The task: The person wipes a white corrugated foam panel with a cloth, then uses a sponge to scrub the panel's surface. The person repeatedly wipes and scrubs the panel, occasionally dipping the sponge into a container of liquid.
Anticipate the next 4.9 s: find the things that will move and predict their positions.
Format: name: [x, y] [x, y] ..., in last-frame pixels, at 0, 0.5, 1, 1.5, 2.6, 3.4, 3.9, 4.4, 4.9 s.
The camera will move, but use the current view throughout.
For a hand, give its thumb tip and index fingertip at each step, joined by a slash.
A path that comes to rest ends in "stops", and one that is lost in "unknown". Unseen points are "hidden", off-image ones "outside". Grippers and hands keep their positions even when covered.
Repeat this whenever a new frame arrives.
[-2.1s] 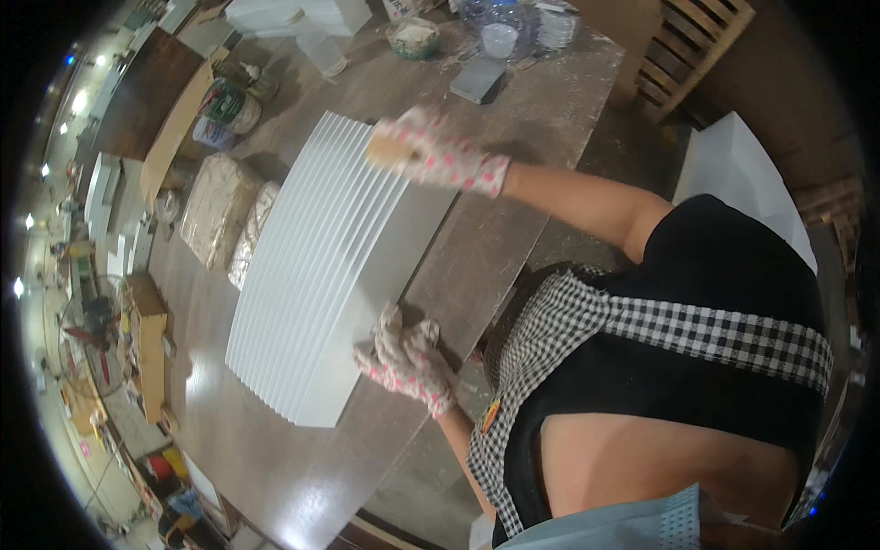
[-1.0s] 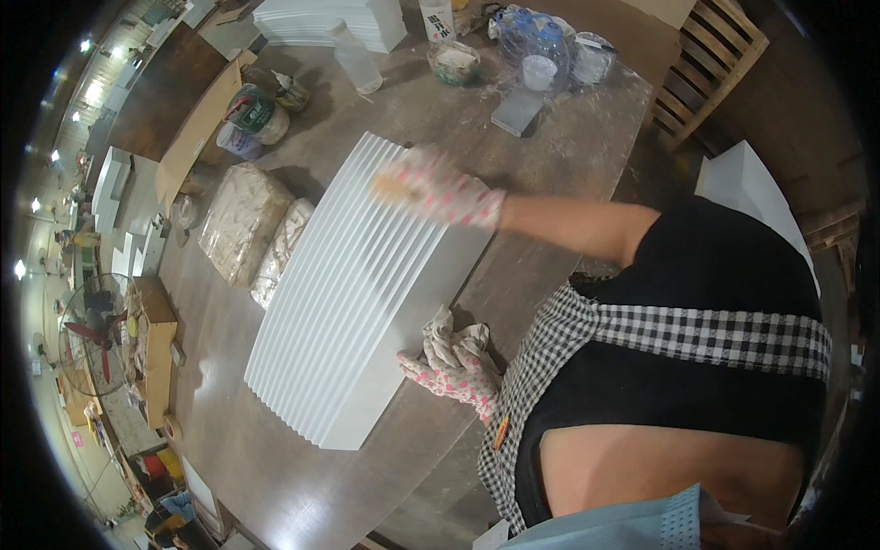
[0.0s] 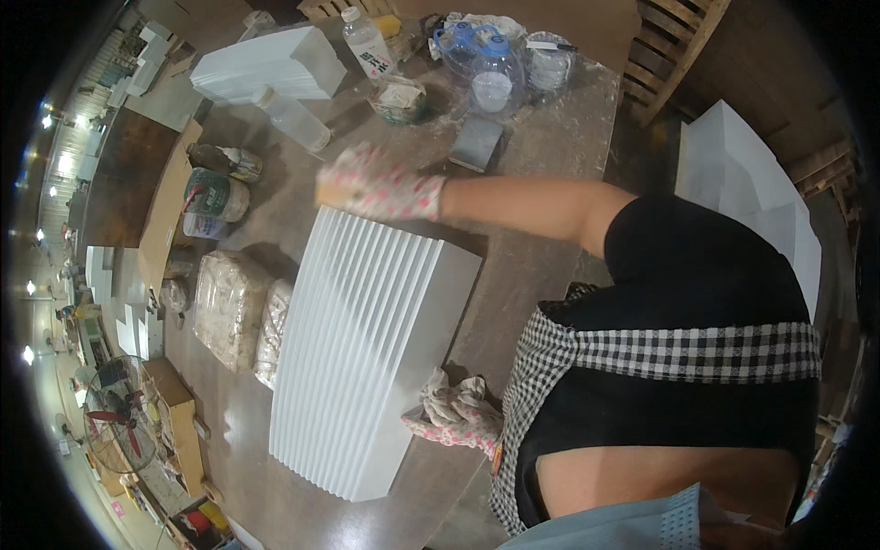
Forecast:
yellow sponge: [333, 195] [311, 209] [319, 211] [306, 222] [356, 160] [305, 254] [332, 207] [286, 360] [262, 455]
left hand: [445, 394]/[436, 384] [456, 391]/[413, 406] [453, 399]/[417, 410] [459, 392]/[423, 399] [458, 392]/[430, 389] [463, 389]/[440, 381] [455, 396]/[429, 391] [466, 397]/[439, 389] [470, 396]/[440, 388]
right hand: [341, 209]/[330, 186] [321, 218]/[312, 203] [326, 228]/[314, 212] [321, 223]/[304, 209] [361, 173]/[343, 146] [308, 265]/[298, 253] [342, 211]/[324, 202] [305, 366]/[278, 346] [270, 454]/[265, 453]

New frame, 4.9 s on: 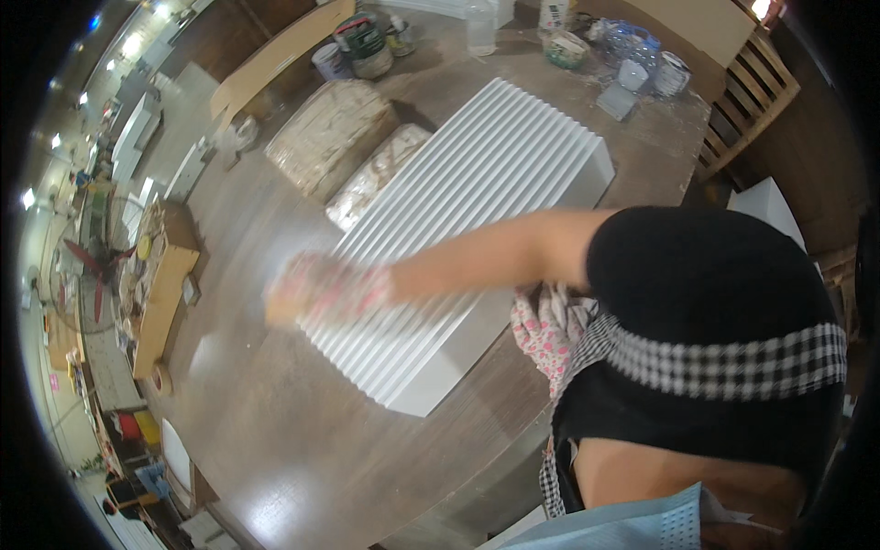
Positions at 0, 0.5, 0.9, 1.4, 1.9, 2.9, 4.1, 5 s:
yellow sponge: [282, 309] [262, 344] [300, 380] [441, 215] [563, 125] [555, 41] [569, 40] [569, 40]
off-white cloth: [564, 305] [561, 304] [558, 304] [555, 303] [574, 284] [618, 254] [401, 374] [478, 124]
left hand: [566, 307]/[542, 287] [572, 304]/[550, 282] [572, 309]/[554, 291] [562, 313]/[543, 290] [574, 278]/[550, 272] [612, 249]/[586, 240] [426, 391]/[367, 391] [424, 390]/[349, 364]
right hand: [295, 312]/[287, 309] [279, 351]/[265, 329] [318, 384]/[297, 361] [461, 228]/[438, 199] [566, 139]/[550, 113] [553, 54]/[549, 31] [406, 345]/[370, 298] [430, 161]/[448, 110]

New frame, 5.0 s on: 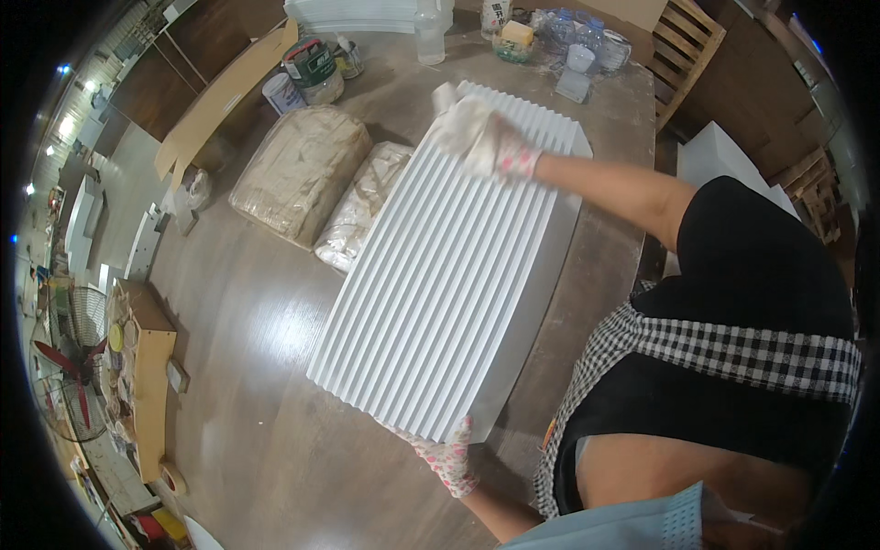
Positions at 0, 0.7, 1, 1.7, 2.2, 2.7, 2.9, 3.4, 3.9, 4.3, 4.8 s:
stack of white panels: [447, 268] [447, 268] [447, 268] [447, 268] [447, 268] [447, 268] [447, 268] [457, 257] [507, 285] [537, 368] [509, 340]
off-white cloth: [465, 126] [306, 312] [362, 278] [374, 257] [386, 205] [438, 136] [509, 87] [545, 315] [578, 322] [597, 332] [430, 331]
left hand: [472, 414]/[382, 413] [362, 416]/[314, 413] [342, 402]/[302, 402] [363, 384]/[315, 385] [354, 388]/[312, 387] [351, 392]/[311, 390] [307, 397]/[276, 383] [356, 294]/[347, 318] [490, 334]/[470, 352] [590, 422]/[579, 431] [567, 365]/[552, 367]
right hand: [425, 173]/[427, 119] [333, 345]/[311, 335] [378, 288]/[343, 263] [378, 271]/[374, 259] [394, 234]/[373, 215] [454, 127]/[444, 110] [519, 115]/[503, 106] [545, 272]/[552, 294] [588, 285]/[591, 300] [606, 329]/[605, 320] [469, 314]/[442, 313]

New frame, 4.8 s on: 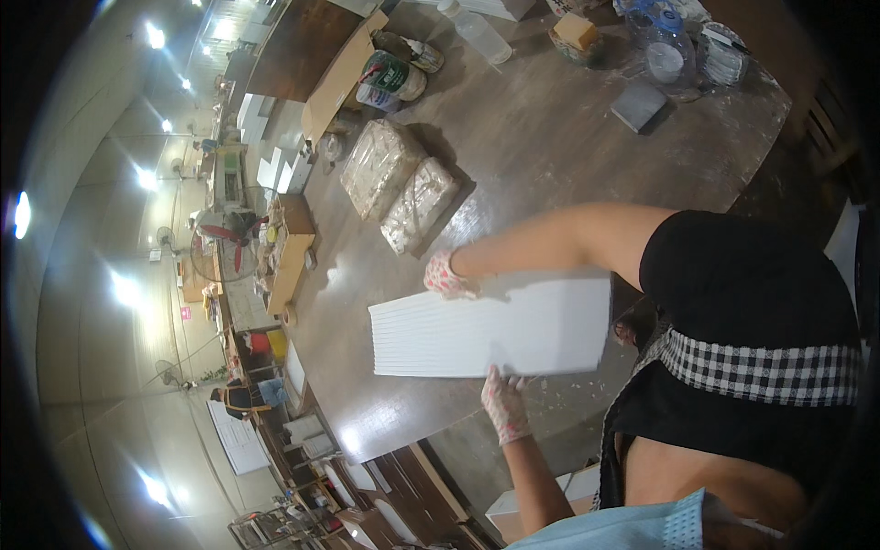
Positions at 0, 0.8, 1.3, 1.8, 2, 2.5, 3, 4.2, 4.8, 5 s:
stack of white panels: [492, 324] [473, 253] [482, 248] [496, 250] [491, 245] [495, 242] [499, 245] [490, 238] [483, 238] [477, 236]
off-white cloth: [461, 289] [436, 202] [446, 244] stops
left hand: [489, 367]/[497, 361] [458, 383]/[467, 383] [376, 342]/[384, 318] [372, 315]/[386, 299] [369, 310]/[382, 295] [365, 302]/[376, 288] [364, 299]/[379, 288] [363, 315]/[377, 301] [382, 299]/[371, 288] [399, 287]/[380, 276]
right hand: [468, 294]/[454, 285] [417, 218]/[414, 207] [497, 132]/[488, 115] [534, 124]/[521, 111] [531, 114]/[519, 105] [540, 113]/[530, 99] stops

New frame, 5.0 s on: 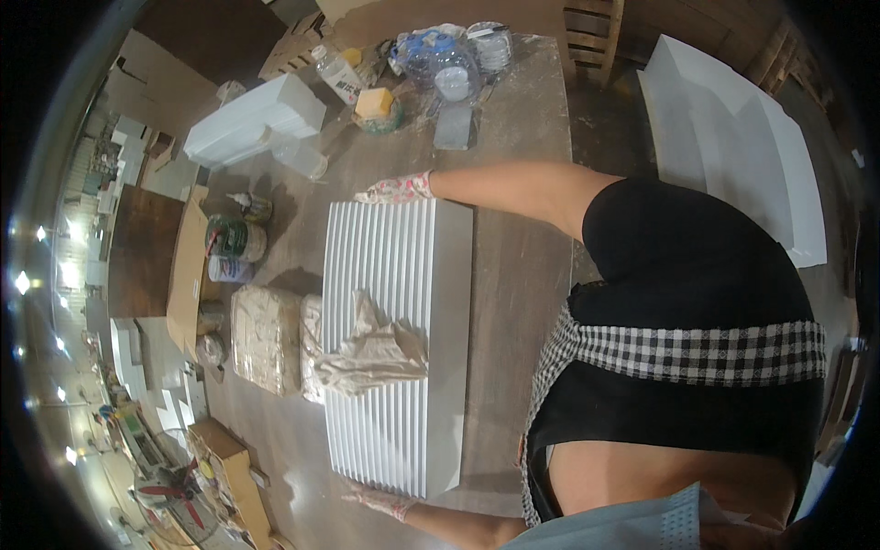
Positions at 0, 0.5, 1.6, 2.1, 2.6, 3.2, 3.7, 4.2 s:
off-white cloth: [371, 353] [371, 365] [529, 369] [529, 342] [530, 342] [516, 372] [500, 382] [484, 391]
gray sanding block: [454, 128] [450, 137] [383, 463] [349, 360] [319, 337] [360, 212] [395, 182] [427, 158]
left hand: [362, 439]/[335, 443] [373, 371]/[353, 377] [496, 390]/[466, 390] [493, 389]/[481, 387] [493, 390]/[481, 389] [483, 399]/[473, 402] [484, 387]/[454, 397] [474, 394]/[460, 399]
right hand: [371, 199]/[359, 194] [457, 161]/[438, 134] [401, 462]/[374, 468] [366, 385]/[344, 373] [340, 353]/[320, 344] [362, 250]/[334, 230] [423, 507]/[401, 512] [423, 173]/[405, 156]

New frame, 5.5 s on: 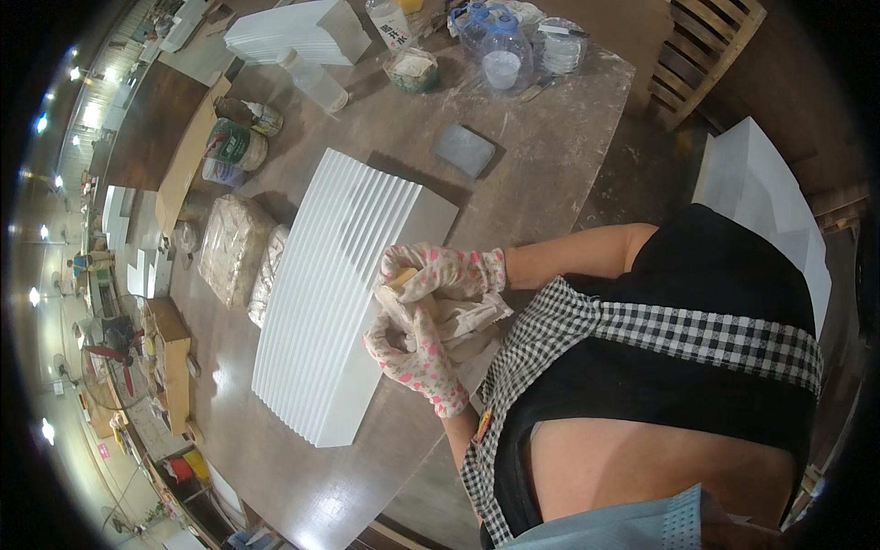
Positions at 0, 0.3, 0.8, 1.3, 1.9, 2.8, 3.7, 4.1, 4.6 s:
yellow sponge: [400, 283] [398, 293] [362, 325] [377, 322] [527, 198] [545, 182] [597, 159] [590, 131] [587, 116]
round foil-covered lid: [560, 45] [560, 45] [560, 45] [560, 45] [584, 54] [658, 30] stops
small scraper with black handle: [562, 32] [562, 32] [562, 32] [562, 32] [566, 45] hidden [526, 131] [594, 43] hidden
left hand: [418, 310]/[391, 311] [418, 313]/[400, 323] [395, 344]/[360, 344] [408, 337]/[376, 330] [532, 233]/[496, 216] [534, 227]/[496, 204] [592, 193]/[567, 172] [596, 153]/[573, 134] [601, 129]/[581, 110]
right hand: [398, 295]/[384, 286] [399, 296]/[387, 289] [375, 323]/[348, 317] [401, 330]/[377, 307] [573, 69]/[565, 21] [545, 114]/[548, 96] [529, 142]/[538, 129] [606, 52]/[607, 62] [582, 57]/[583, 55]

